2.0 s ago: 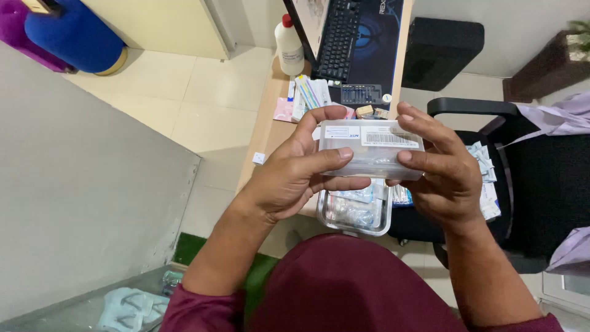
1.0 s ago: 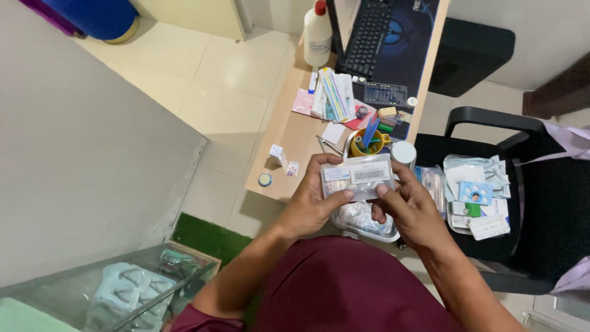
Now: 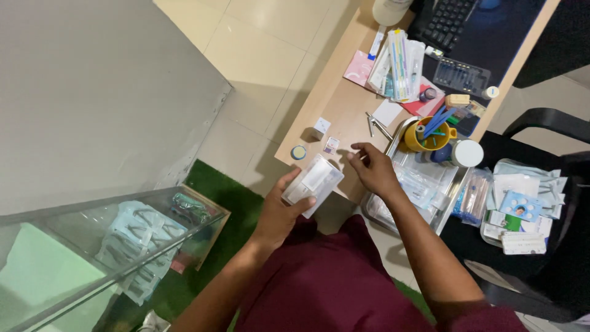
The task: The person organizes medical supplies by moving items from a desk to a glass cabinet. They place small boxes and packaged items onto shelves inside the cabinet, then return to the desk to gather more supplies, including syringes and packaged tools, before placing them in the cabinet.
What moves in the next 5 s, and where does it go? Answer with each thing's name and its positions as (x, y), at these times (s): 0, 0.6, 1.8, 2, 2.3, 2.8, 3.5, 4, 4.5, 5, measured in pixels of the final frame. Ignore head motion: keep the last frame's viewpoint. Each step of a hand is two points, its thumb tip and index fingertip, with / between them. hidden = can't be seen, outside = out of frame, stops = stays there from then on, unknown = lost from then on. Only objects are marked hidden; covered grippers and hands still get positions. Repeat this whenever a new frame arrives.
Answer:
clear plastic case with barcode label: (313, 185) (287, 178) (216, 289) (199, 308) outside outside outside outside outside outside
small clear dental file pack with red and white label: (331, 145) (312, 142) outside outside outside outside outside outside outside outside
slim white box with yellow stripe: (320, 129) (320, 129) (282, 99) (250, 132) (156, 331) outside outside outside outside outside
glass cabinet door with blue signs: (101, 290) (101, 290) (101, 290) (101, 290) (101, 290) (101, 290) (101, 290) (101, 290) (101, 290) outside
left hand: (314, 200)/(301, 171) (275, 179)/(271, 164) (205, 305)/(194, 294) (189, 324)/(178, 313) outside outside outside outside outside outside
right hand: (350, 157)/(351, 148) (333, 150)/(339, 129) (263, 116)/(261, 101) (220, 166)/(206, 150) outside outside outside outside outside unknown

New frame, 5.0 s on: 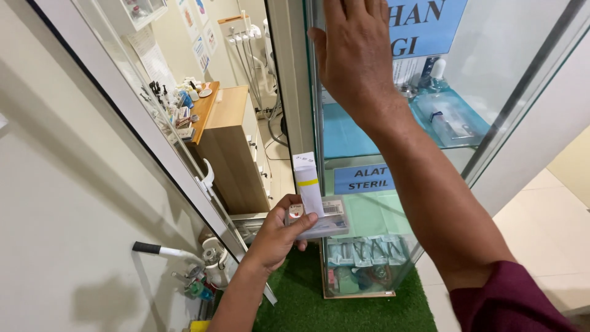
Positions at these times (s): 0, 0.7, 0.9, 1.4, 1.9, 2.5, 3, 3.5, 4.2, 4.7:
clear plastic case with barcode label: (322, 219) (348, 233) (372, 223) (415, 219) (404, 215) (381, 195) (384, 183) (384, 179) (359, 186) (360, 183)
small clear dental file pack with red and white label: (296, 213) (320, 222) (345, 212) (385, 208) (375, 210) (356, 183) (360, 176) (362, 172) (338, 183) (339, 180)
slim white box with yellow stripe: (308, 185) (340, 199) (369, 186) (416, 180) (401, 179) (384, 151) (387, 140) (404, 117) (366, 78) (364, 75)
glass cabinet door with blue signs: (383, 152) hidden hidden hidden outside (517, 173) stops
left hand: (313, 214)/(310, 204) (338, 231)/(335, 218) (364, 219)/(362, 208) (407, 213)/(401, 204) (397, 211)/(388, 204) (376, 187)/(370, 178) (379, 177)/(372, 170) (380, 173)/(375, 169) (355, 180)/(351, 178) (355, 179)/(351, 176)

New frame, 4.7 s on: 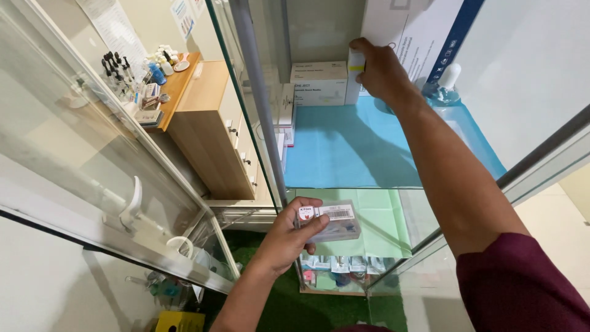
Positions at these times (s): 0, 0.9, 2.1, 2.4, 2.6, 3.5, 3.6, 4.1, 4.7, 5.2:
clear plastic case with barcode label: (331, 222) (337, 214) (348, 205) (347, 208) (346, 217) (332, 244) (332, 244) (328, 213) (349, 188) (456, 133)
small clear dental file pack with red and white label: (306, 215) (313, 207) (329, 202) (328, 205) (328, 189) (285, 169) (283, 169) (287, 165) stops
left hand: (324, 218)/(322, 209) (331, 212)/(330, 199) (345, 230)/(334, 183) (344, 232)/(332, 185) (340, 239)/(329, 192) (324, 265)/(316, 222) (324, 266)/(317, 222) (321, 241)/(307, 188) (341, 201)/(322, 156) (444, 140)/(423, 113)
right hand: (357, 78)/(352, 47) (359, 136)/(355, 132) (347, 229)/(344, 208) (346, 231)/(347, 211) (343, 215)/(351, 202) (291, 184)/(295, 167) (291, 187)/(295, 169) (355, 257)/(343, 212) (350, 233)/(362, 198) (452, 165)/(465, 146)

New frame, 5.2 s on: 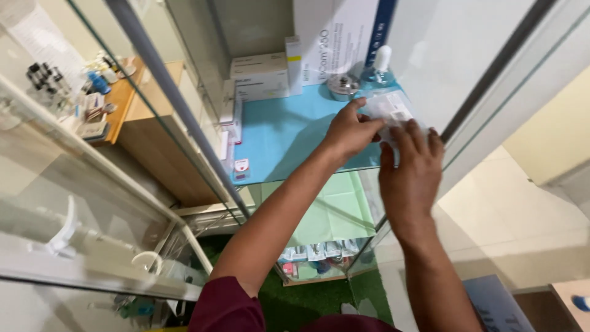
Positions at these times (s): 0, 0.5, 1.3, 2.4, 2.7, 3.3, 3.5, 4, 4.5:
clear plastic case with barcode label: (392, 115) (398, 114) (405, 112) (408, 124) (406, 125) (415, 126) (419, 128) (407, 123) (385, 135)
left hand: (384, 123)/(364, 99) (393, 122)/(374, 96) (398, 116)/(386, 94) (381, 113)/(384, 102) (386, 120)/(382, 105) (411, 138)/(424, 129) (414, 138)/(426, 129) (417, 139)/(424, 132) (405, 208)/(419, 201)
right hand: (389, 146)/(397, 126) (396, 143)/(400, 128) (397, 146)/(411, 124) (354, 199)/(372, 178) (357, 200)/(374, 180) (350, 200)/(364, 186) (350, 200)/(364, 187) (342, 200)/(351, 188) (316, 226)/(324, 201)

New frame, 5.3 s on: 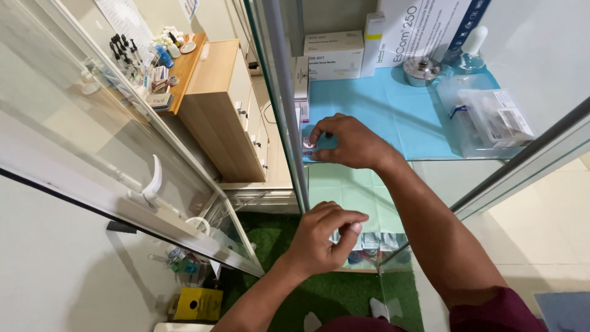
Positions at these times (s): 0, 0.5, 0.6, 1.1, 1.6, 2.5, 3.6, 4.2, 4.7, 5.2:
small clear dental file pack with red and white label: (309, 145) (305, 133) (303, 132) (304, 134) (304, 133) (314, 140) (310, 151) (309, 152) (327, 125) (318, 124)
left hand: (358, 226)/(365, 220) (331, 182)/(325, 161) (330, 182)/(321, 161) (328, 182)/(319, 162) (329, 184)/(320, 161) (339, 194)/(326, 171) stops
right hand: (316, 159)/(315, 144) (310, 145)/(315, 133) (309, 146)/(314, 133) (310, 151)/(315, 131) (310, 148)/(312, 133) (321, 155)/(316, 131) (315, 155)/(315, 140) (315, 154)/(309, 138) (332, 129)/(339, 117) (324, 119)/(328, 111)

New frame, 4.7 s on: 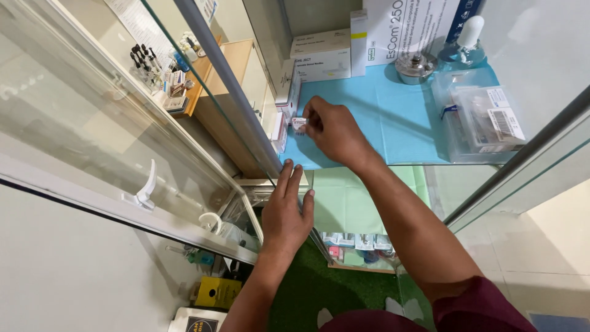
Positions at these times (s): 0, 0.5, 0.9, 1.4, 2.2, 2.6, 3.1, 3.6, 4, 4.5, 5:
small clear dental file pack with red and white label: (299, 124) (294, 123) (291, 133) (295, 130) (288, 139) hidden hidden hidden hidden hidden hidden
left hand: (310, 193)/(299, 167) (310, 194)/(297, 166) (309, 194)/(297, 165) (316, 192)/(301, 164) (420, 281)/(424, 273) outside outside outside outside outside outside
right hand: (305, 128)/(310, 116) (301, 118)/(305, 110) (296, 132)/(302, 117) (302, 140)/(305, 125) (401, 315)/(400, 308) outside outside outside outside outside outside

